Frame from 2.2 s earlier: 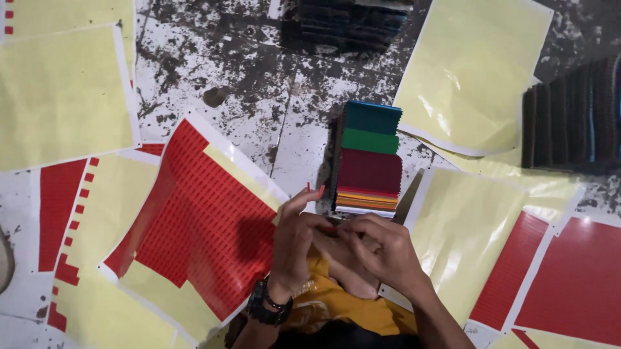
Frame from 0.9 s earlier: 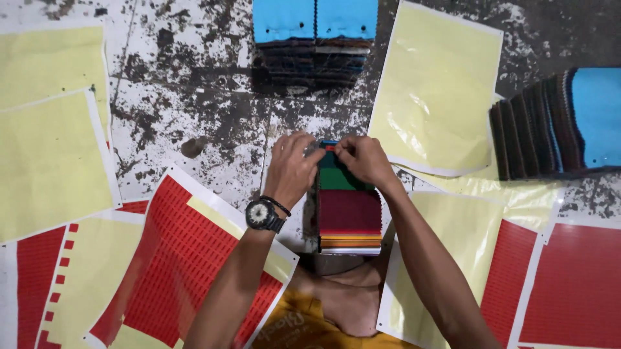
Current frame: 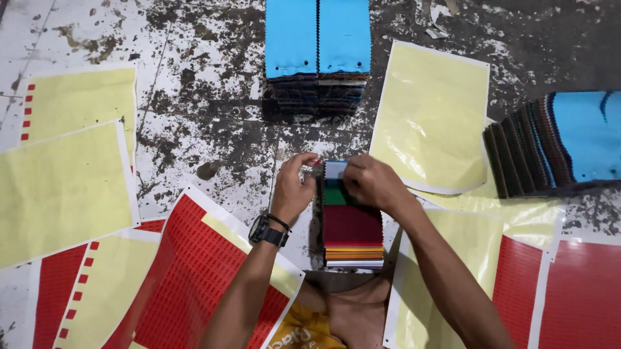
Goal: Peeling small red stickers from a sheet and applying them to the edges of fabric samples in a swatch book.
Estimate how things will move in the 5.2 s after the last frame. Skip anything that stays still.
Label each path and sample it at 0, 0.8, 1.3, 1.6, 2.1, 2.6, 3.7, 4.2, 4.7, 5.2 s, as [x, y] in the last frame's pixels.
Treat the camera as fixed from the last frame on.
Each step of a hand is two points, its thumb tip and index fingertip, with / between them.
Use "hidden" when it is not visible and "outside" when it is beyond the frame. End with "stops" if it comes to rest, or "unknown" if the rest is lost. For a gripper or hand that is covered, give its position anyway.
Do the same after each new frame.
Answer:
small red sticker: [315, 164] [334, 171] hidden hidden hidden hidden hidden hidden hidden hidden
small red sticker: hidden hidden hidden hidden [318, 174] [327, 184] [335, 173] hidden hidden hidden
left hand: [307, 179]/[318, 157] [309, 176]/[317, 159] [319, 175]/[327, 171] [320, 179]/[328, 173] [306, 178]/[315, 164] [318, 183]/[328, 168] [316, 179]/[325, 174] [317, 178]/[321, 161] [311, 181]/[322, 169] [323, 179]/[329, 179]
right hand: [348, 184]/[351, 181] [343, 177]/[341, 177] [341, 176]/[341, 175] [346, 179]/[345, 169] [348, 207]/[350, 202] [337, 192]/[334, 189] [349, 176]/[347, 172] [344, 188]/[341, 184] [342, 182]/[340, 182] [343, 181]/[344, 174]

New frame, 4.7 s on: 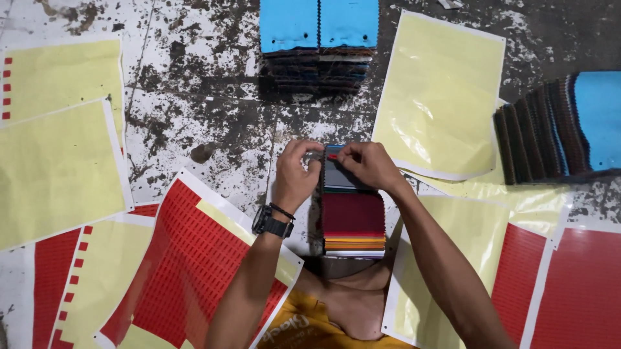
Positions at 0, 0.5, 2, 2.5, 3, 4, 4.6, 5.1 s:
small red sticker: hidden hidden [322, 182] hidden hidden [303, 175] [336, 157] hidden
left hand: [309, 161]/[321, 148] [322, 158]/[329, 158] [331, 143]/[340, 136] [313, 147]/[318, 142] [320, 162]/[326, 159] [309, 137]/[319, 131] [307, 132]/[311, 124] [333, 159]/[327, 149]
right hand: [342, 162]/[341, 161] [343, 160]/[345, 153] [340, 175]/[335, 173] [344, 166]/[342, 164] [340, 161]/[339, 160] [344, 177]/[339, 171] [346, 167]/[342, 163] [339, 161]/[341, 161]

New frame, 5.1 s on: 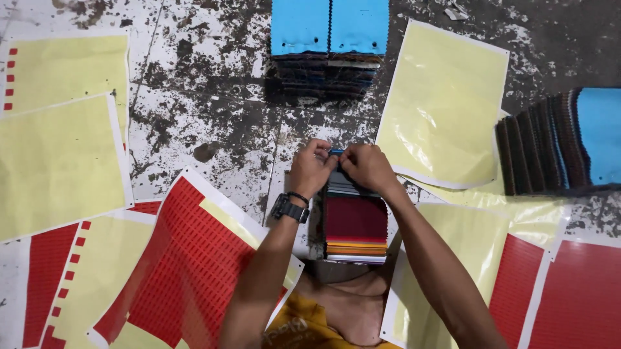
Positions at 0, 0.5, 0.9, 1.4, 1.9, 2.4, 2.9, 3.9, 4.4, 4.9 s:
multicolored fabric swatch book: [355, 205] [356, 203] [355, 202] [353, 201] [350, 200] [343, 196] [355, 196] stops
left hand: [335, 160]/[330, 149] [328, 152]/[322, 142] [328, 156]/[341, 155] [336, 170]/[341, 161] [340, 169]/[340, 161] [279, 175]/[286, 168] [261, 264]/[255, 248] [265, 261]/[264, 257] [260, 265]/[253, 246] [258, 260]/[236, 244]
right hand: [341, 163]/[343, 162] [360, 160]/[359, 158] [362, 184]/[363, 176] [357, 195]/[358, 190] [351, 189]/[359, 193] [348, 180]/[350, 171] [280, 261]/[285, 245] [274, 256]/[278, 238] [274, 248]/[275, 247] [270, 248]/[275, 235]

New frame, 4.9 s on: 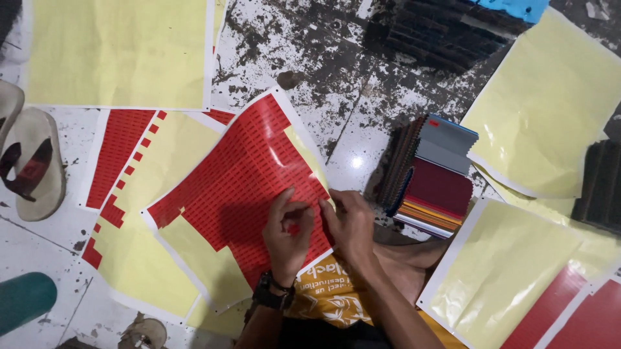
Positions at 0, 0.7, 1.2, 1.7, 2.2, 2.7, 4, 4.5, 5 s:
left hand: [309, 211]/[293, 190] [307, 208]/[284, 185] [304, 209]/[287, 187] [315, 214]/[288, 186] [304, 206]/[282, 191] [289, 200]/[271, 183] [241, 214]/[239, 190] [243, 212]/[246, 184] [245, 206]/[249, 181]
right hand: [321, 203]/[328, 193] [317, 203]/[329, 190] [319, 200]/[324, 195] [319, 217]/[321, 205] [317, 199]/[322, 193] [325, 194]/[332, 189] [315, 196]/[317, 193] [309, 197]/[313, 196] [332, 193]/[329, 199]

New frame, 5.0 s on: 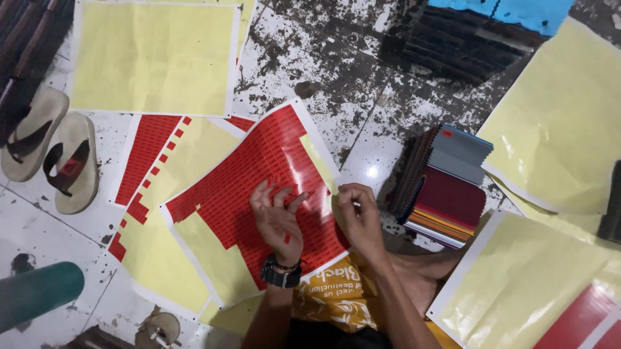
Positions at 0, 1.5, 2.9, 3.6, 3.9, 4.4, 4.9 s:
multicolored fabric swatch book: [447, 186] [447, 186] [429, 190] [429, 194] [430, 194] [434, 193] [439, 193]
partly peeled red sticker sheet: [259, 202] [289, 202] stops
left hand: [259, 203]/[264, 181] [426, 173]/[449, 190] [414, 123]/[421, 134] [412, 126]/[418, 135] [408, 127]/[415, 136] [405, 124]/[413, 134] [414, 123]/[421, 140]
right hand: [343, 196]/[341, 202] [450, 207]/[452, 198] [444, 147]/[448, 136] [441, 144]/[446, 145] [442, 150]/[443, 139] [446, 142]/[450, 150] [439, 155]/[436, 150]

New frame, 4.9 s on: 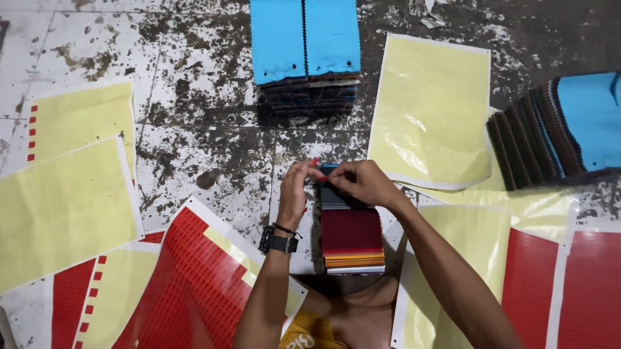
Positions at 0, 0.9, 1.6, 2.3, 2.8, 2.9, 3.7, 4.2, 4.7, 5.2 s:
small red sticker: hidden hidden [307, 156] [326, 172] hidden hidden hidden hidden hidden hidden
left hand: [305, 166]/[321, 175] [326, 176]/[318, 163] [315, 172]/[309, 155] [320, 183]/[326, 162] [329, 176]/[320, 161] [330, 176]/[320, 161] [306, 172]/[310, 155] [321, 172]/[324, 156] [308, 180]/[319, 160] [315, 182]/[326, 159]
right hand: [334, 185]/[332, 181] [336, 176]/[339, 178] [344, 171]/[350, 175] [339, 176]/[337, 175] [336, 177]/[338, 178] [336, 177]/[340, 177] [344, 183]/[339, 176] [340, 180]/[338, 179] stops

